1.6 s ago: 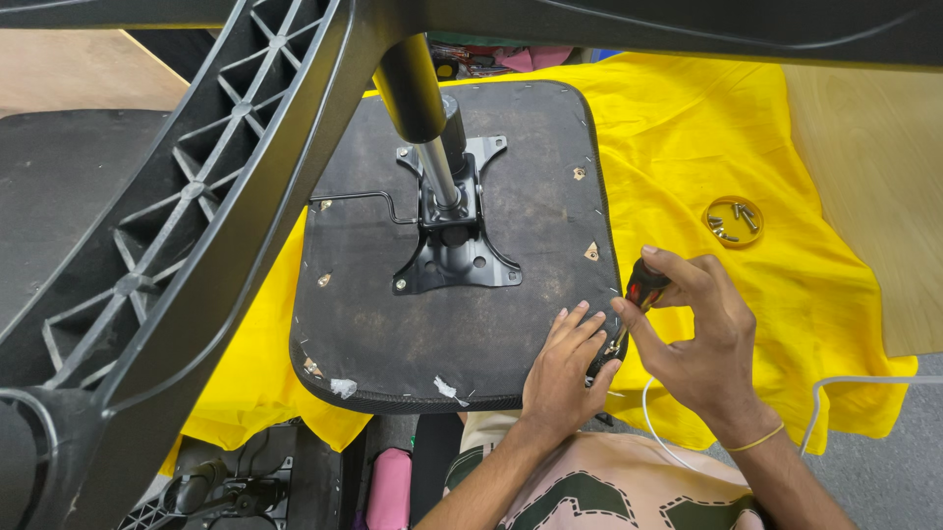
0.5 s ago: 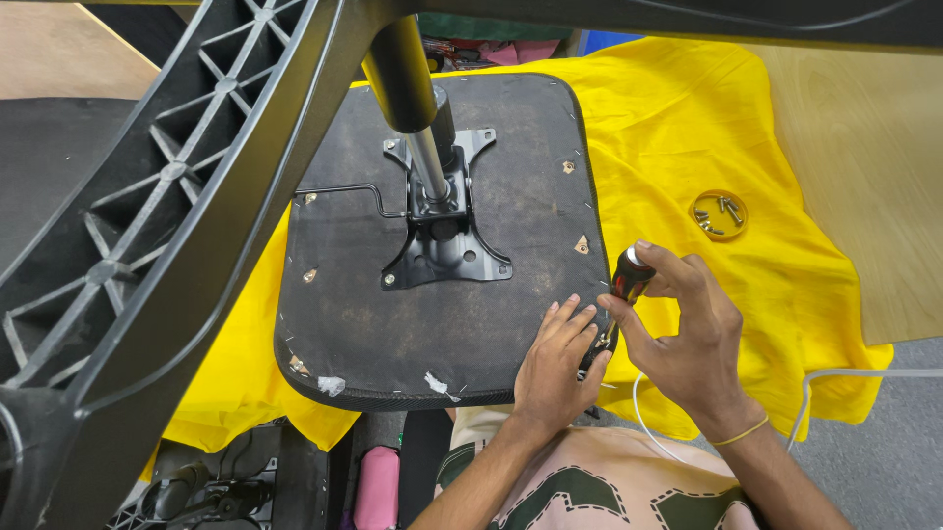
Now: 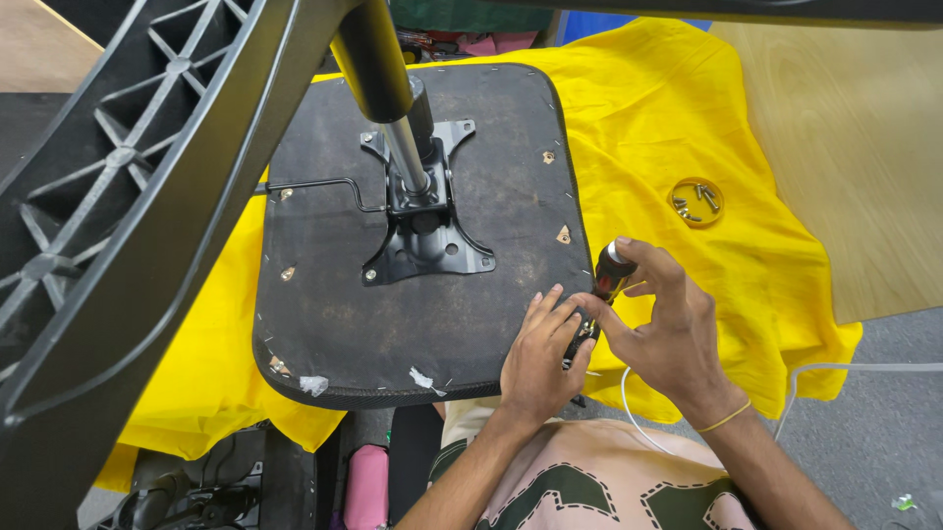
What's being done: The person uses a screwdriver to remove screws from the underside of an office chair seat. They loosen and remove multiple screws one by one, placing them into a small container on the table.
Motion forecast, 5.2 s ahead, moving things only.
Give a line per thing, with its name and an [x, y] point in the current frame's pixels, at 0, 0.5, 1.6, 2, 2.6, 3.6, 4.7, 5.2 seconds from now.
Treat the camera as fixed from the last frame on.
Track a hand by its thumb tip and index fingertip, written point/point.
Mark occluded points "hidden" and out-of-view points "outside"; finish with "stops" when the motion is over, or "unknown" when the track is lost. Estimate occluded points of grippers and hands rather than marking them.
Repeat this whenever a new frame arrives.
black and red screwdriver: [607, 281] [613, 287] [607, 279] [608, 276] [609, 285] [617, 273] [644, 266] [634, 264]
right hand: [583, 301]/[627, 241] [589, 299]/[619, 240] [576, 297]/[615, 228] [586, 303]/[620, 229] [579, 313]/[622, 239] [590, 291]/[636, 233] [614, 290]/[659, 217] [599, 292]/[645, 212]

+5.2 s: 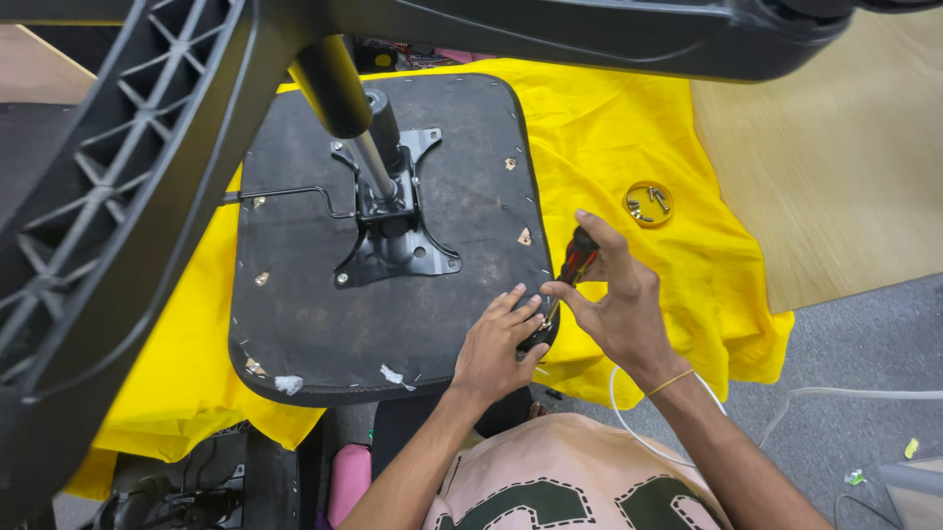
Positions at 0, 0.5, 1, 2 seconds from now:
black and red screwdriver: [575, 264] [573, 264] [599, 268] [591, 273]
left hand: [541, 352]/[540, 318] [531, 368]/[547, 303] [539, 364]/[558, 297] [533, 364]/[542, 298]
right hand: [546, 290]/[582, 216] [562, 290]/[579, 219] [578, 287]/[609, 216] [575, 295]/[597, 228]

